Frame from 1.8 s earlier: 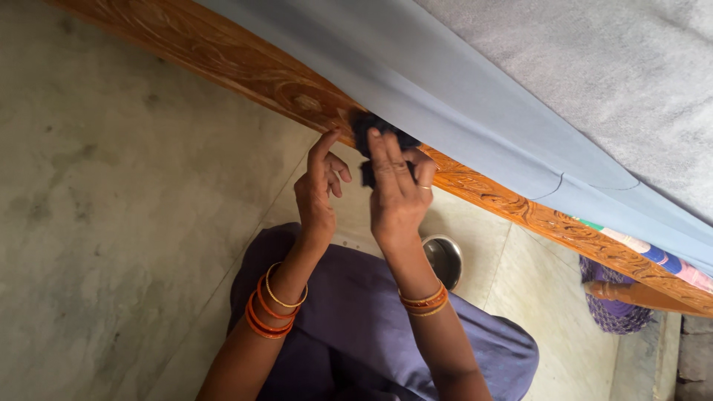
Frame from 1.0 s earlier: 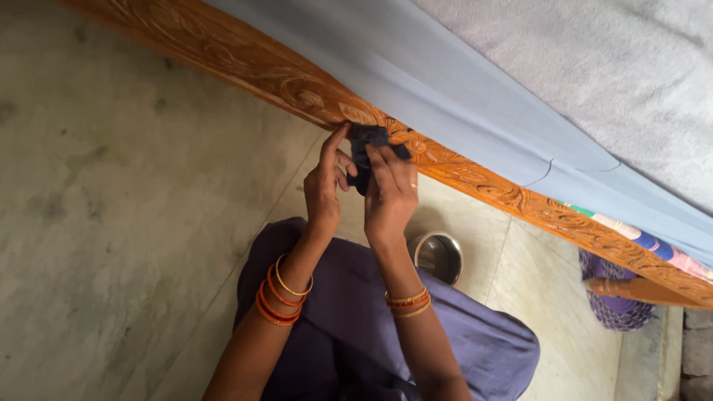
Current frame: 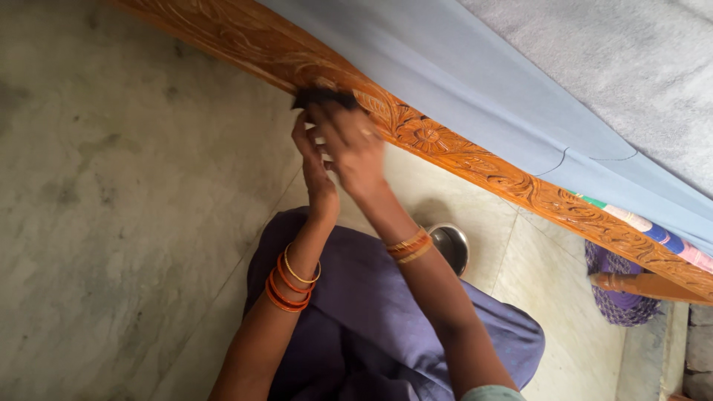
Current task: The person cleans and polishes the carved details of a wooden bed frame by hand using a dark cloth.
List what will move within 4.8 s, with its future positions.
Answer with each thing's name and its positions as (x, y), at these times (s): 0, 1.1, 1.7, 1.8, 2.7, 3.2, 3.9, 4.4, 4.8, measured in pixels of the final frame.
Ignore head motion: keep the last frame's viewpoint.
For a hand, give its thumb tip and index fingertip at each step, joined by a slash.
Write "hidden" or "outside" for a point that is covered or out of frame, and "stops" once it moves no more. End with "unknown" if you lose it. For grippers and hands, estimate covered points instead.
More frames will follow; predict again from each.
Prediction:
dark cloth: (324, 100) (376, 114) (362, 107) (346, 88) (356, 118) (352, 113) (365, 125) (362, 110) (297, 65)
left hand: (323, 141)/(310, 115) (354, 148)/(360, 113) (325, 138)/(317, 99) (318, 134)/(311, 102) (311, 143)/(307, 105) (333, 146)/(337, 112) (342, 130)/(344, 100) (337, 137)/(338, 110) (323, 133)/(304, 111)
right hand: (326, 136)/(320, 106) (389, 134)/(384, 118) (357, 129)/(350, 98) (331, 130)/(324, 93) (371, 123)/(364, 87) (366, 116)/(361, 84) (376, 133)/(374, 105) (371, 115)/(375, 100) (312, 83)/(305, 59)

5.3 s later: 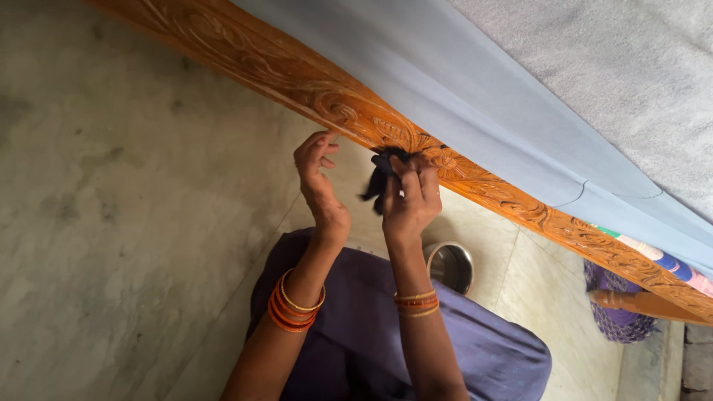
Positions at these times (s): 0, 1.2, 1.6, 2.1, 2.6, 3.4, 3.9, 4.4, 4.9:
dark cloth: (385, 172) (411, 199) (395, 176) (385, 188) (385, 194) (399, 208) (392, 208) (406, 189) (379, 180)
left hand: (330, 188)/(321, 138) (357, 190)/(368, 164) (368, 193)/(373, 167) (356, 190)/(363, 161) (363, 179)/(386, 158) (361, 190)/(379, 160) (360, 199)/(377, 159) (408, 187)/(366, 151) (372, 169)/(337, 133)
right hand: (393, 168)/(396, 152) (422, 209)/(433, 193) (386, 183)/(412, 168) (391, 196)/(397, 167) (390, 199)/(393, 170) (401, 227)/(410, 217) (399, 226)/(405, 217) (418, 221)/(423, 204) (397, 213)/(399, 191)

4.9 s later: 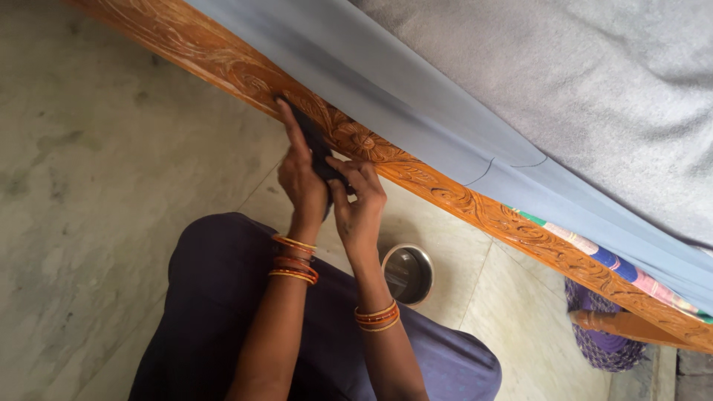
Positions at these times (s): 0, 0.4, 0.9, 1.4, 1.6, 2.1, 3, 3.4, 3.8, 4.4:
dark cloth: (319, 151) (312, 148) (311, 155) (277, 150) (286, 148) (292, 147) (314, 123) (230, 104) (289, 130) (281, 123)
left hand: (319, 146)/(279, 107) (304, 132)/(279, 89) (282, 126)/(302, 87) (261, 131)/(255, 84) (288, 136)/(263, 91) (287, 130)/(271, 82) (252, 103)/(278, 75) (264, 135)/(277, 125) (301, 159)/(305, 133) (289, 151)/(307, 138)
right hand: (334, 183)/(332, 160) (326, 177)/(321, 152) (316, 179)/(310, 156) (286, 169)/(274, 145) (291, 173)/(282, 150) (300, 174)/(294, 152) (328, 129)/(323, 111) (244, 108)/(230, 86) (304, 122)/(293, 110) (284, 157)/(261, 120)

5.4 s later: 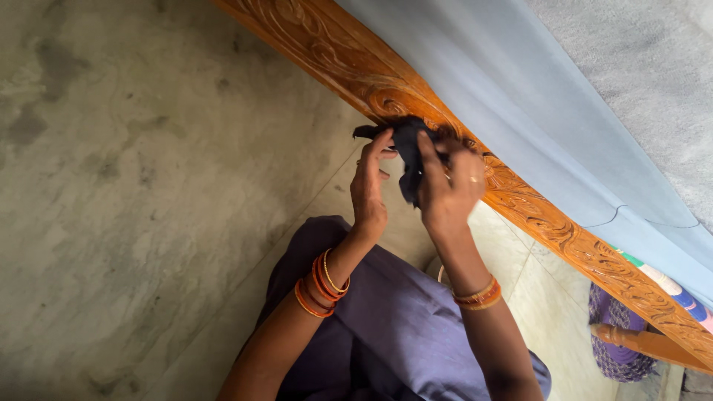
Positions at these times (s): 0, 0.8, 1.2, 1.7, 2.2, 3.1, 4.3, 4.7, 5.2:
dark cloth: (407, 146) (400, 177) (389, 149) (388, 166) (417, 155) (451, 163) (416, 148) (403, 141) (399, 137)
left hand: (373, 174)/(381, 131) (383, 176)/(387, 136) (373, 154)/(370, 123) (368, 161)/(360, 122) (373, 170)/(360, 124) (376, 185)/(371, 129) (368, 157)/(366, 128) (377, 156)/(352, 128) (361, 152)/(354, 125)
right hand: (427, 160)/(422, 136) (420, 164)/(425, 143) (406, 141)/(415, 121) (411, 143)/(412, 128) (441, 148)/(450, 138) (472, 157)/(479, 147) (430, 151)/(437, 137) (388, 162)/(396, 127) (388, 157)/(389, 123)

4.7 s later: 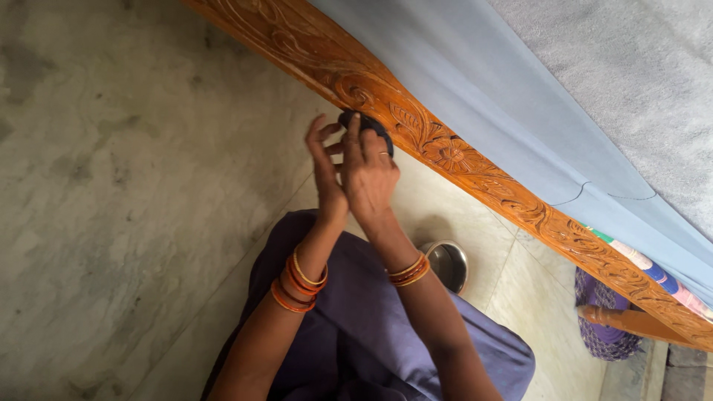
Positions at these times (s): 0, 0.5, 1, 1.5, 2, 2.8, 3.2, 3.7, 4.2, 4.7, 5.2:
dark cloth: (367, 127) (360, 121) (292, 88) (325, 99) (284, 50) (237, 25) (313, 77) (307, 78) (314, 85) (316, 91) (316, 96)
left hand: (342, 143)/(318, 117) (325, 140)/(319, 114) (298, 132)/(281, 107) (326, 133)/(322, 91) (314, 67)/(264, 34) (275, 27)/outside (343, 88)/(300, 56) (316, 107)/(317, 63) (319, 107)/(325, 70) (308, 107)/(339, 95) (308, 104)/(335, 99)
right hand: (354, 149)/(357, 112) (352, 143)/(347, 108) (304, 109)/(293, 83) (388, 174)/(379, 160) (406, 102)/(396, 91) (404, 100)/(397, 95) (403, 100)/(398, 96) (404, 97)/(395, 90) (399, 100)/(394, 93) stops

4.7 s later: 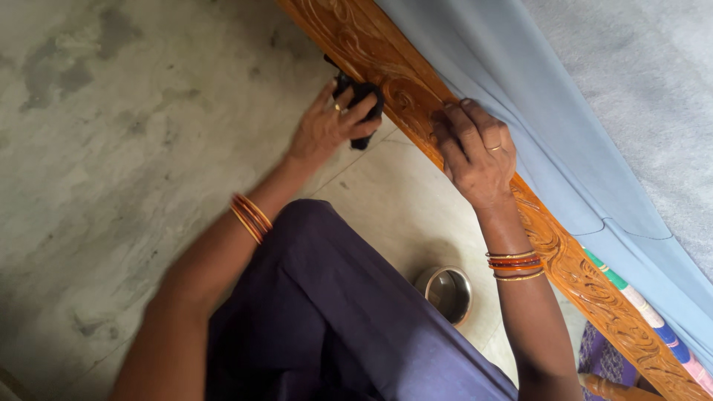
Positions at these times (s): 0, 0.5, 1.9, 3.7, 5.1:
dark cloth: (361, 106) (360, 111) (329, 43) hidden outside
left hand: (350, 119)/(381, 114) (351, 116)/(377, 116) (370, 86)/(366, 38) unknown

